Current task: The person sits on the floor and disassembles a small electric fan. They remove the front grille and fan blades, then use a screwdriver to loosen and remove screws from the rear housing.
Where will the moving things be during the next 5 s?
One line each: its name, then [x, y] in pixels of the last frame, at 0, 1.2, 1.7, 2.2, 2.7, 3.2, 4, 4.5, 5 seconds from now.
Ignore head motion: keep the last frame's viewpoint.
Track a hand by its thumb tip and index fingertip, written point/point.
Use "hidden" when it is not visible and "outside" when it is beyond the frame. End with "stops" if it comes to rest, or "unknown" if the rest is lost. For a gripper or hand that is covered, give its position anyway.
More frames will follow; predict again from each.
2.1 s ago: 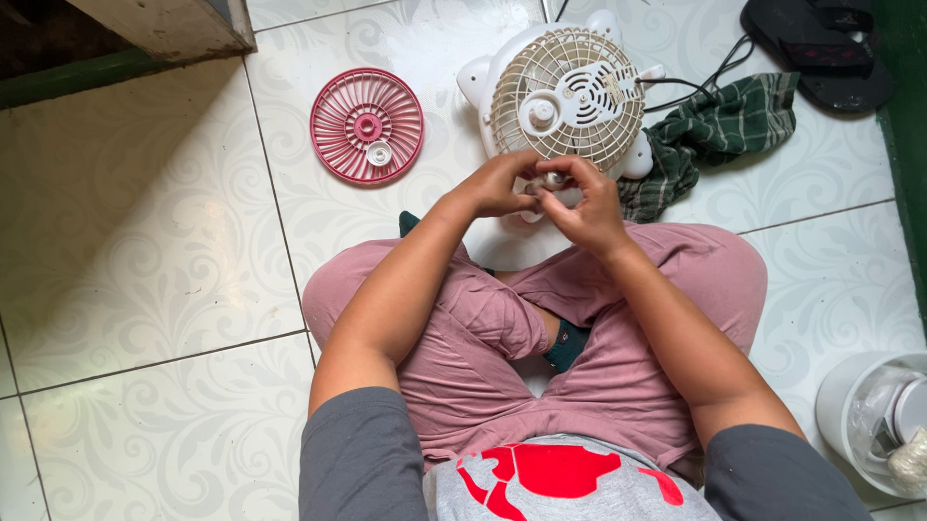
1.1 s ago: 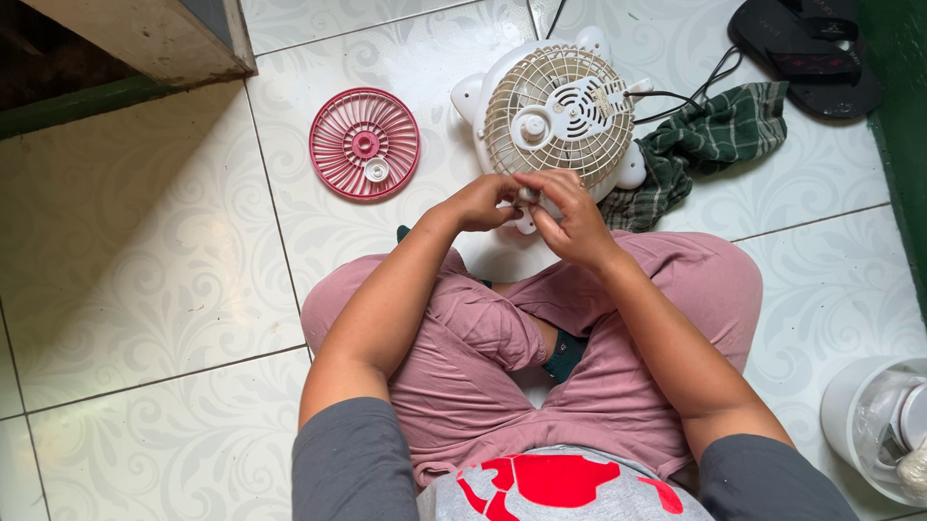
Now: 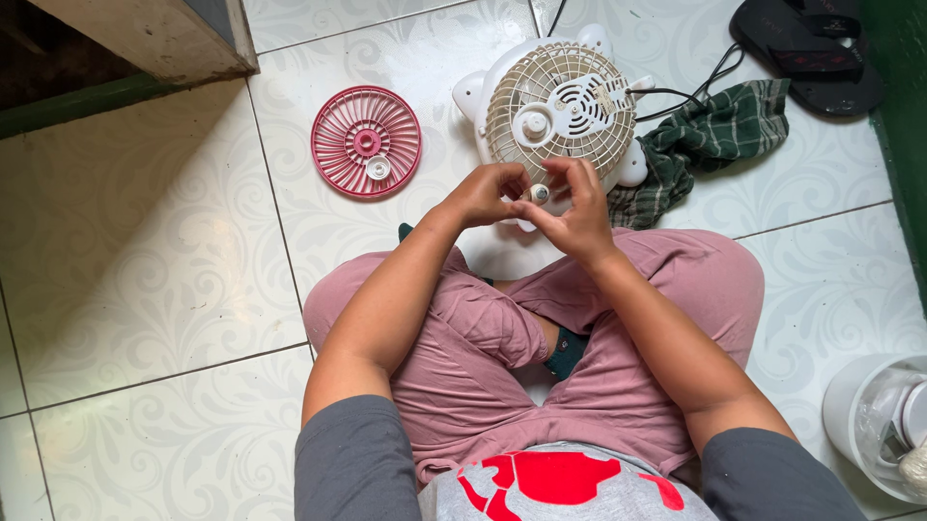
small amber-handled screwdriver: [535, 195] [549, 177] [523, 177] [523, 183] [530, 179] [531, 191] stops
left hand: [525, 213]/[525, 195] [459, 166]/[462, 160] [492, 199]/[495, 199] [494, 202]/[496, 204] [500, 208]/[504, 208] [491, 191]/[494, 182] [524, 204]/[534, 195] [518, 212]/[530, 195] [525, 206]/[531, 195]
right hand: [523, 207]/[545, 166] [553, 182]/[559, 145] [526, 185]/[523, 145] [526, 191]/[521, 154] [523, 185]/[535, 155] [535, 204]/[534, 177] [520, 193]/[547, 183] [537, 207]/[523, 198] [519, 197]/[548, 183]

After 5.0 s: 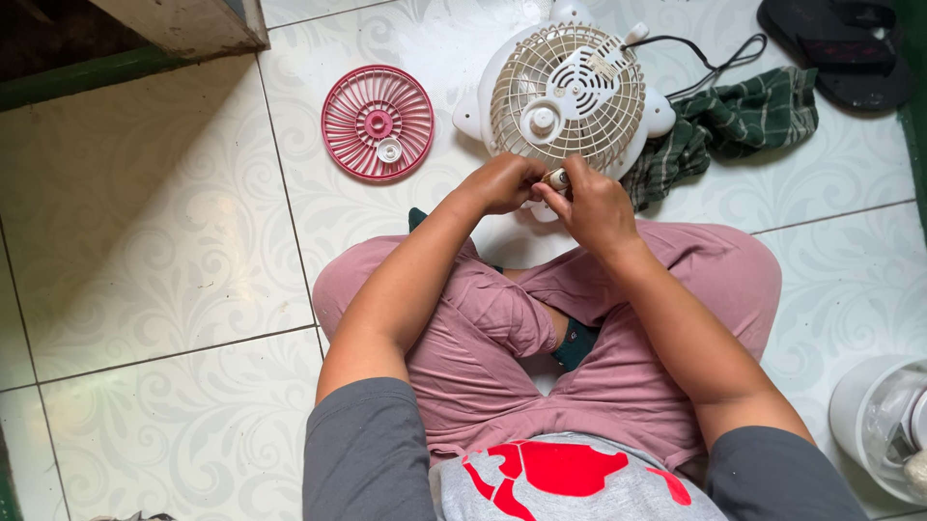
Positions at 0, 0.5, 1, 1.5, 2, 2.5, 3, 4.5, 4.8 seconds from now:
small amber-handled screwdriver: [553, 179] [545, 181] [537, 183] [539, 165] [537, 162] stops
left hand: [540, 198]/[546, 187] [528, 195]/[540, 177] [536, 200]/[545, 179] [530, 186]/[536, 170] [527, 184]/[535, 170] [536, 187]/[538, 168] [516, 184]/[542, 165] [527, 183]/[526, 163] [520, 186]/[533, 167]
right hand: [535, 187]/[566, 174] [547, 187]/[523, 168] [536, 196]/[528, 173] [528, 174]/[531, 147] [526, 173]/[545, 146] [531, 183]/[534, 143] [543, 188]/[528, 165] [526, 173]/[526, 145] [543, 184]/[531, 159]

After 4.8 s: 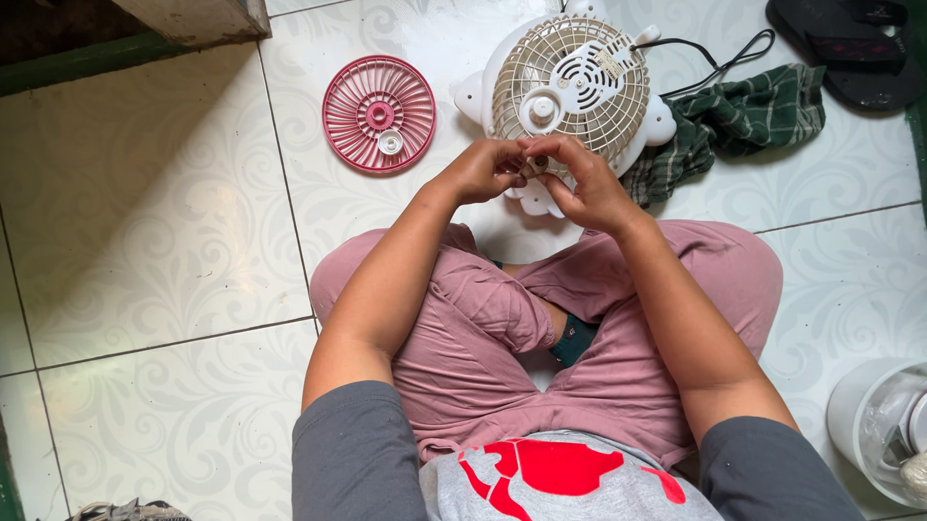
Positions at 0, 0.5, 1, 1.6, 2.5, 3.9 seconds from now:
small amber-handled screwdriver: [535, 164] [537, 168] [530, 165] [544, 169] [546, 169] [554, 167]
left hand: [522, 181]/[535, 162] [524, 181]/[544, 166] [529, 195]/[548, 159] [531, 180]/[552, 158] [541, 190]/[538, 170] [540, 192]/[546, 169]
right hand: [544, 181]/[533, 154] [545, 178]/[534, 151] [539, 178]/[537, 149] [554, 181]/[535, 154] [545, 181]/[550, 156] [544, 174]/[562, 150]

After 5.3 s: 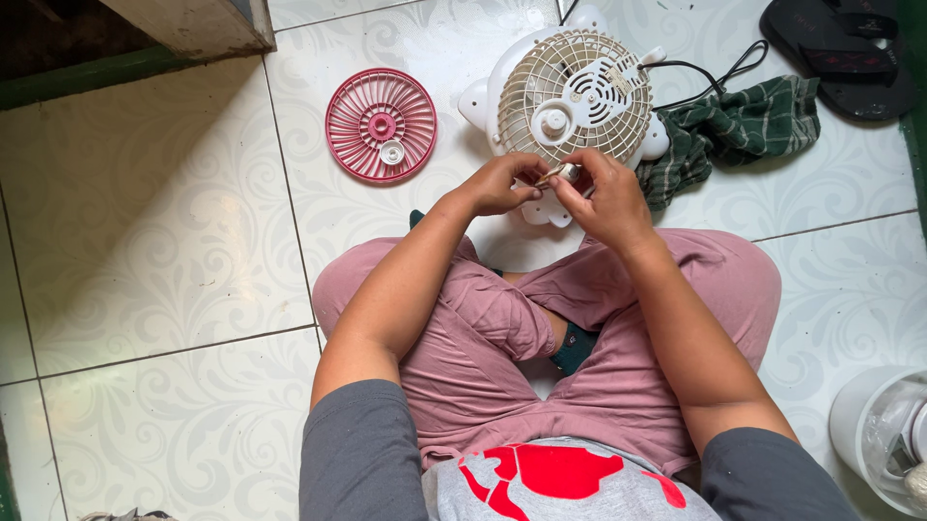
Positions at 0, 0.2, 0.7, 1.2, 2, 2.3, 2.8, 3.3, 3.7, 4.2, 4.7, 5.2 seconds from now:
right hand: [553, 181]/[565, 164] [573, 195]/[546, 170] [567, 193]/[547, 158] [559, 192]/[553, 165] [552, 183]/[562, 164] [541, 212]/[558, 151] [547, 195]/[566, 151] [545, 194]/[572, 160] [550, 202]/[556, 152] [550, 205]/[560, 148] [547, 202]/[563, 157] [549, 191]/[569, 157]

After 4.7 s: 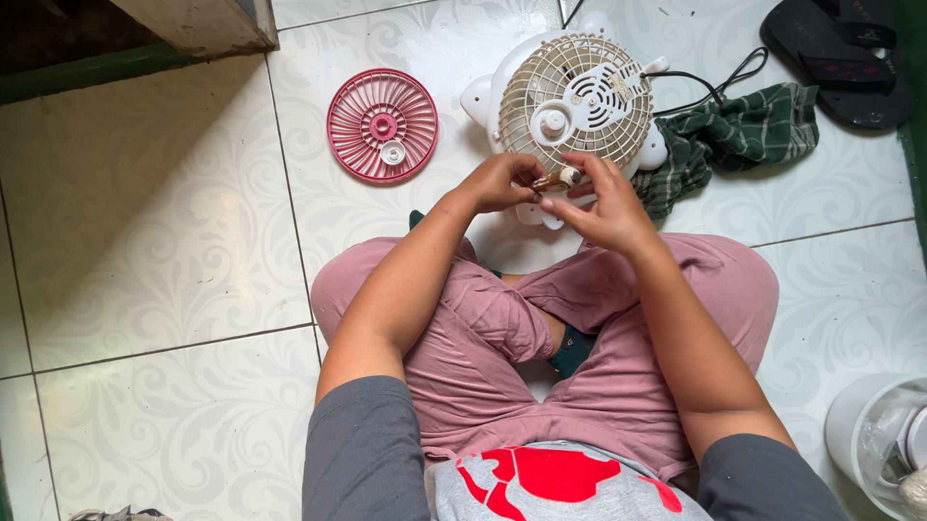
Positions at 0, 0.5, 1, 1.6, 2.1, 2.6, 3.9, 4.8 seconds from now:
right hand: [548, 204]/[564, 160] [550, 193]/[569, 160] [548, 192]/[569, 162] [556, 186]/[575, 167] [546, 182]/[558, 158] [549, 187]/[560, 165] [547, 188]/[560, 162] [567, 193]/[542, 155]

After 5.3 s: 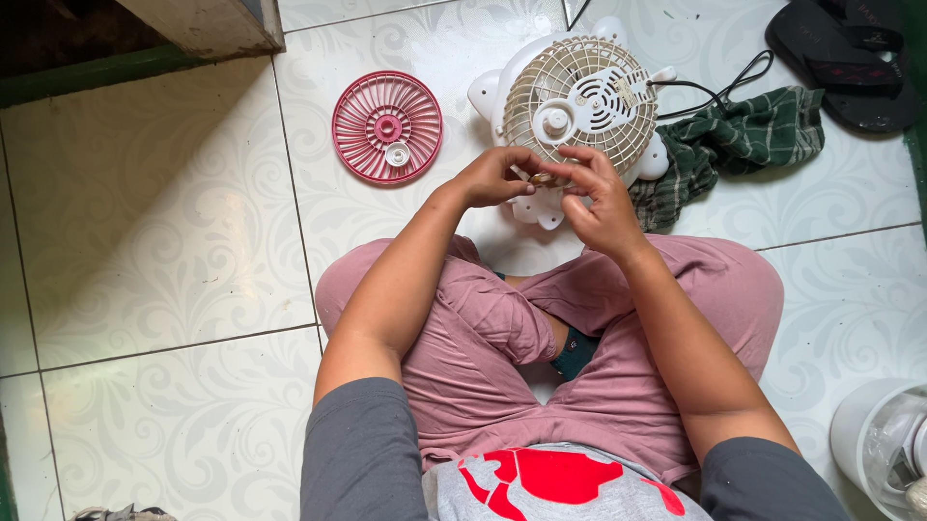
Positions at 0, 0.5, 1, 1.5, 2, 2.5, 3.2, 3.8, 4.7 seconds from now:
small amber-handled screwdriver: [547, 178] [557, 178] [547, 173] [545, 176] [547, 174] [553, 179] [552, 171] [551, 178] [614, 132]
left hand: [532, 190]/[545, 170] [535, 193]/[553, 178] [539, 191]/[553, 174] [537, 192]/[548, 170] [533, 190]/[546, 170] [537, 191]/[550, 170] [536, 192]/[545, 171] [536, 196]/[542, 180] [485, 117]/[484, 120]
right hand: [563, 190]/[543, 164] [560, 193]/[552, 160] [561, 187]/[547, 152] [559, 187]/[546, 161] [561, 185]/[550, 161] [563, 185]/[553, 165] [552, 183]/[567, 164] [559, 184]/[567, 169] [662, 127]/[664, 125]

